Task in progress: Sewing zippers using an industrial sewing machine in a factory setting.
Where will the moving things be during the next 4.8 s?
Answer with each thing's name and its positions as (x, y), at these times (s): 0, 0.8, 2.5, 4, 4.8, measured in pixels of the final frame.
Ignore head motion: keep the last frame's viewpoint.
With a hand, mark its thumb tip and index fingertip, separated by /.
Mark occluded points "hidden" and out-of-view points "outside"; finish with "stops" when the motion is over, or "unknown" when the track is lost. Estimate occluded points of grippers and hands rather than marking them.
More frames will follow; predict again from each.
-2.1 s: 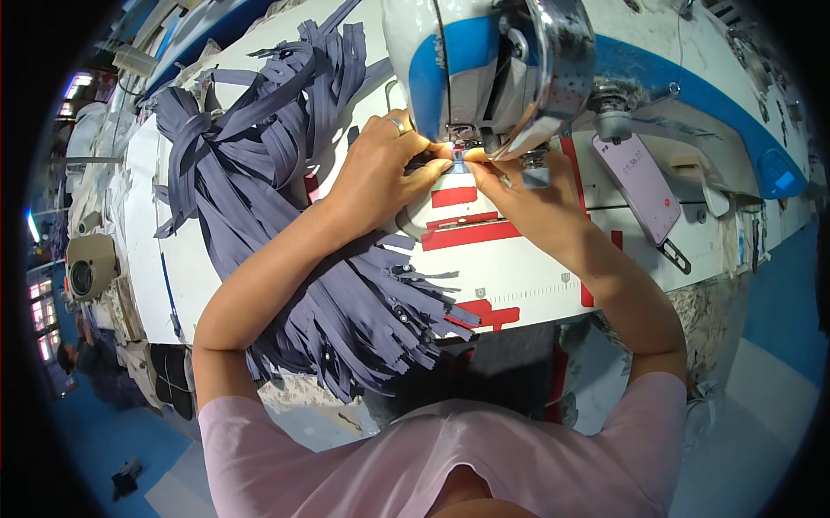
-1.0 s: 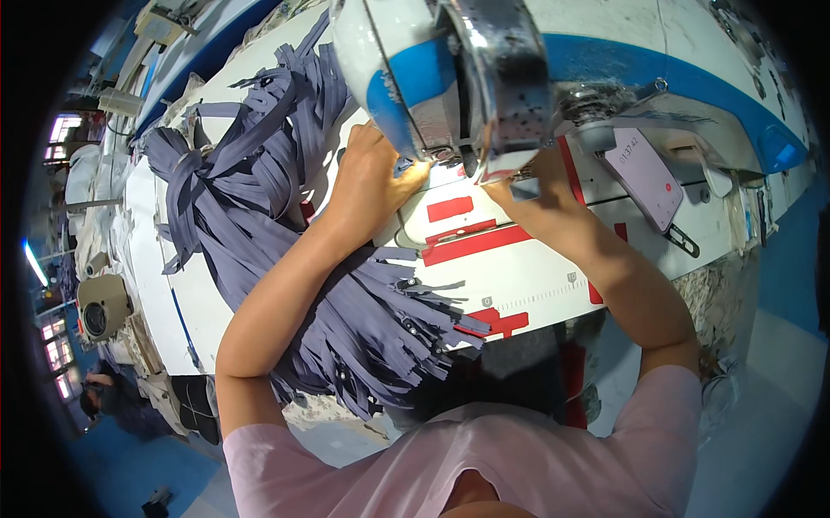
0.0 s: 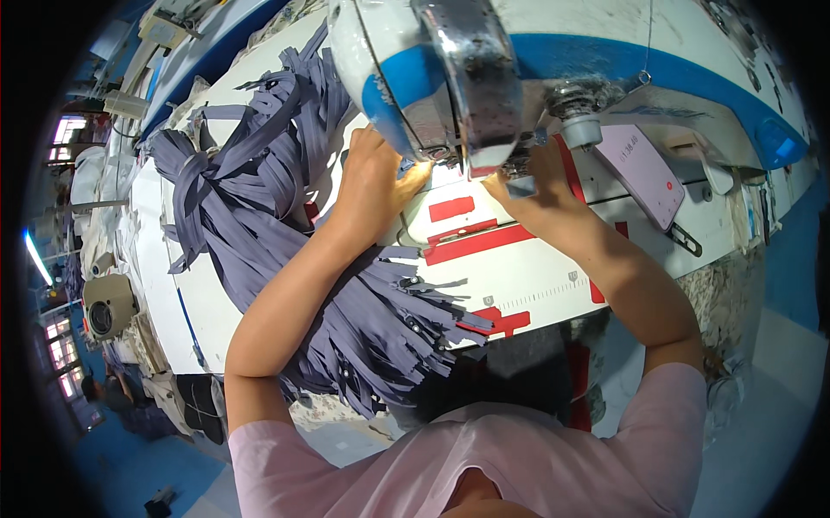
gray-purple zipper: hidden hidden (405, 219) (438, 184) (315, 212)
left hand: (420, 173)/(419, 147) (418, 171)/(405, 148) (383, 210)/(373, 222) (417, 188)/(417, 174) (438, 187)/(430, 177)
right hand: (489, 169)/(493, 171) (484, 170)/(490, 164) (451, 205)/(444, 201) (459, 185)/(466, 184) (471, 182)/(471, 171)

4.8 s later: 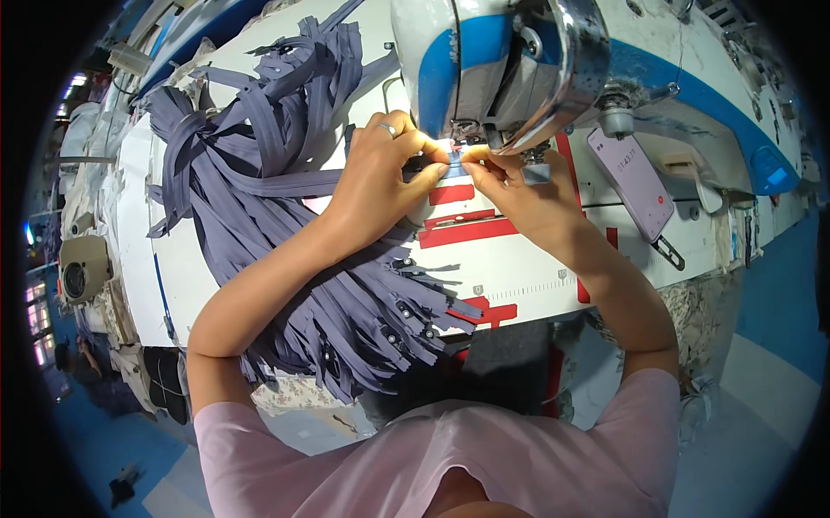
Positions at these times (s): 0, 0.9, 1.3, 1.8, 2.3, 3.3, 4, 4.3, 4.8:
gray-purple zipper: (311, 183) (310, 175) (309, 172) (310, 172) (312, 174) (166, 120) hidden hidden hidden
gray-purple zipper: hidden hidden hidden hidden hidden hidden (410, 189) (432, 178) (421, 178)
left hand: (438, 172)/(432, 162) (434, 161)/(421, 145) (429, 155)/(421, 135) (428, 156)/(419, 138) (430, 159)/(421, 142) (127, 90)/(116, 80) (393, 215)/(383, 196) (412, 179)/(408, 169) (423, 192)/(413, 174)
right hand: (472, 172)/(474, 161) (479, 173)/(481, 159) (479, 171)/(484, 157) (478, 155)/(482, 149) (485, 156)/(486, 148) (493, 154)/(488, 129) (466, 185)/(463, 172) (450, 192)/(444, 152) (452, 178)/(447, 173)

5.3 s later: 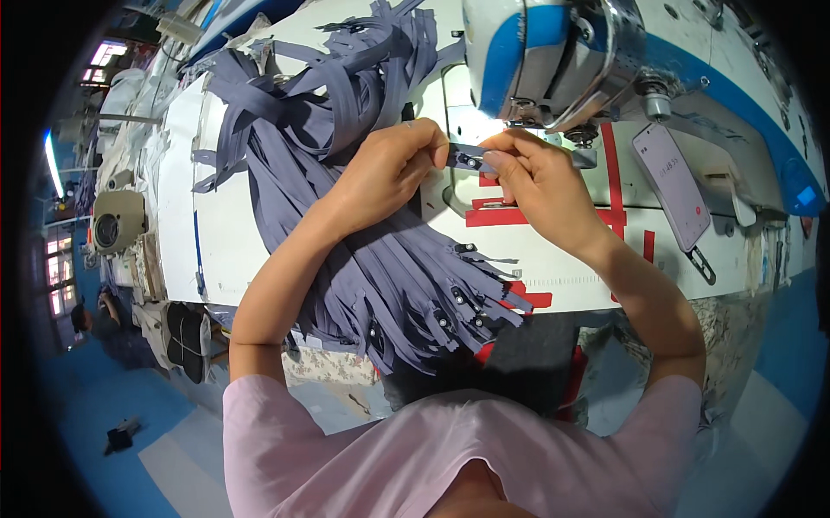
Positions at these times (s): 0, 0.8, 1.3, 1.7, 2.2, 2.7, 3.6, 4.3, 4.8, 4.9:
gray-purple zipper: (464, 158) (472, 164) (491, 155) (490, 149) (460, 130) (456, 128) (452, 129) (455, 133) (441, 119) (418, 93)
left hand: (435, 152)/(430, 162) (451, 166)/(437, 158) (480, 160)/(474, 144) (478, 155)/(473, 142) (476, 142)/(458, 128) (474, 139)/(470, 118) (469, 137)/(468, 115) (469, 140)/(464, 119) (456, 120)/(458, 104) (435, 91)/(435, 80)
right hand: (493, 159)/(485, 158) (494, 167)/(490, 166) (518, 160)/(519, 158) (517, 167)/(519, 155) (525, 156)/(524, 142) (536, 161)/(533, 144) (527, 144)/(523, 128) (524, 135)/(528, 123) (525, 143)/(532, 135) (527, 147)/(534, 143)

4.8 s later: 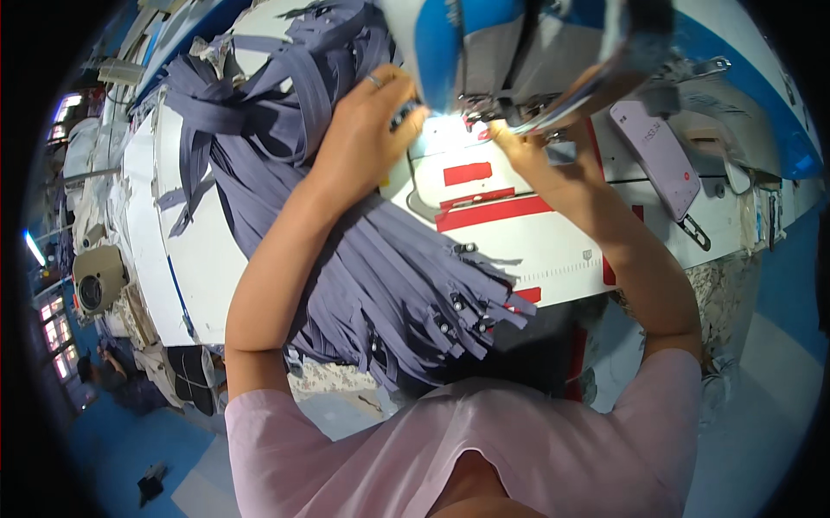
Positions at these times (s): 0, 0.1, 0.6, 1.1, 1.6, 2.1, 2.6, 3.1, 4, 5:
gray-purple zipper: (402, 114) (373, 90) hidden hidden hidden hidden hidden hidden hidden hidden
gray-purple zipper: hidden hidden (439, 216) (449, 144) (454, 146) (467, 145) (445, 125) (426, 123) (421, 132) (426, 132)
left hand: (419, 113)/(418, 96) (391, 85)/(389, 73) (424, 228)/(427, 193) (445, 160)/(430, 142) (439, 161)/(434, 138) (453, 155)/(451, 135) (449, 139)/(443, 126) (443, 134)/(435, 110) (422, 142)/(428, 109) (434, 138)/(433, 110)
right hand: (496, 126)/(503, 117) (499, 131)/(506, 125) (482, 191)/(495, 185) (512, 147)/(516, 144) (495, 154)/(500, 134) (496, 150)/(499, 137) (490, 147)/(497, 131) (498, 151)/(494, 126) (497, 144)/(496, 130) (501, 152)/(501, 136)

